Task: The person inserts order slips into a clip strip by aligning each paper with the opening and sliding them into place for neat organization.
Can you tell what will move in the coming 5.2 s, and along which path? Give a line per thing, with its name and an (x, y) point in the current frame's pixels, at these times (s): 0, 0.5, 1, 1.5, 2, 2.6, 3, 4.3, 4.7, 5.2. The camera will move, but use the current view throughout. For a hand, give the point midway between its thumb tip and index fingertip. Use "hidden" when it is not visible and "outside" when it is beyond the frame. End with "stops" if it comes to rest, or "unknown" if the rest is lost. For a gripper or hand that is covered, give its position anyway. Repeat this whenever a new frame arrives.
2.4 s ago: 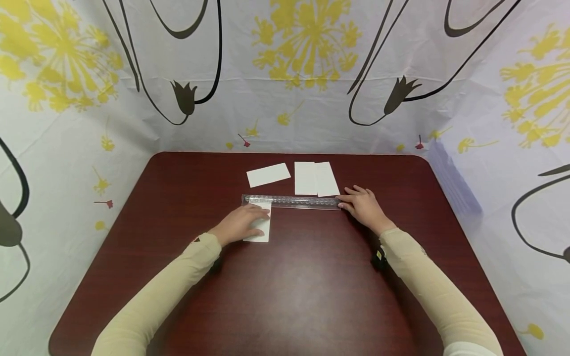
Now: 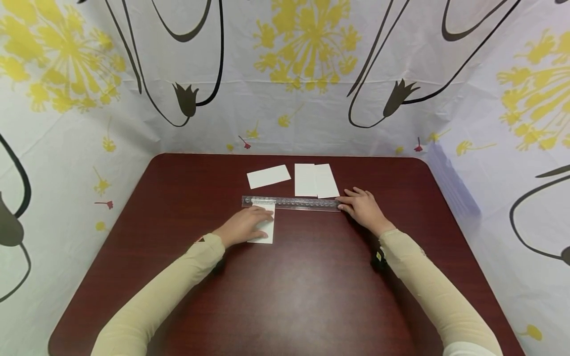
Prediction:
white paper order slip: (263, 222) (265, 221) (267, 222) (268, 222) (270, 222) (271, 222) stops
left hand: (275, 228) (278, 228) (280, 228) (281, 228) (282, 228) stops

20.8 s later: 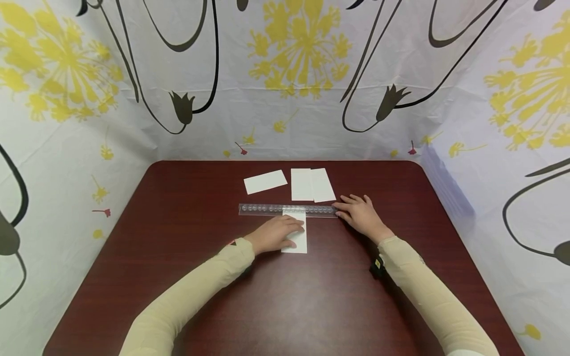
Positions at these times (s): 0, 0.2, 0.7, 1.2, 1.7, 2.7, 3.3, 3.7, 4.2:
white paper order slip: (294, 229) (295, 229) (297, 230) (298, 229) (300, 230) (301, 230) (303, 230) stops

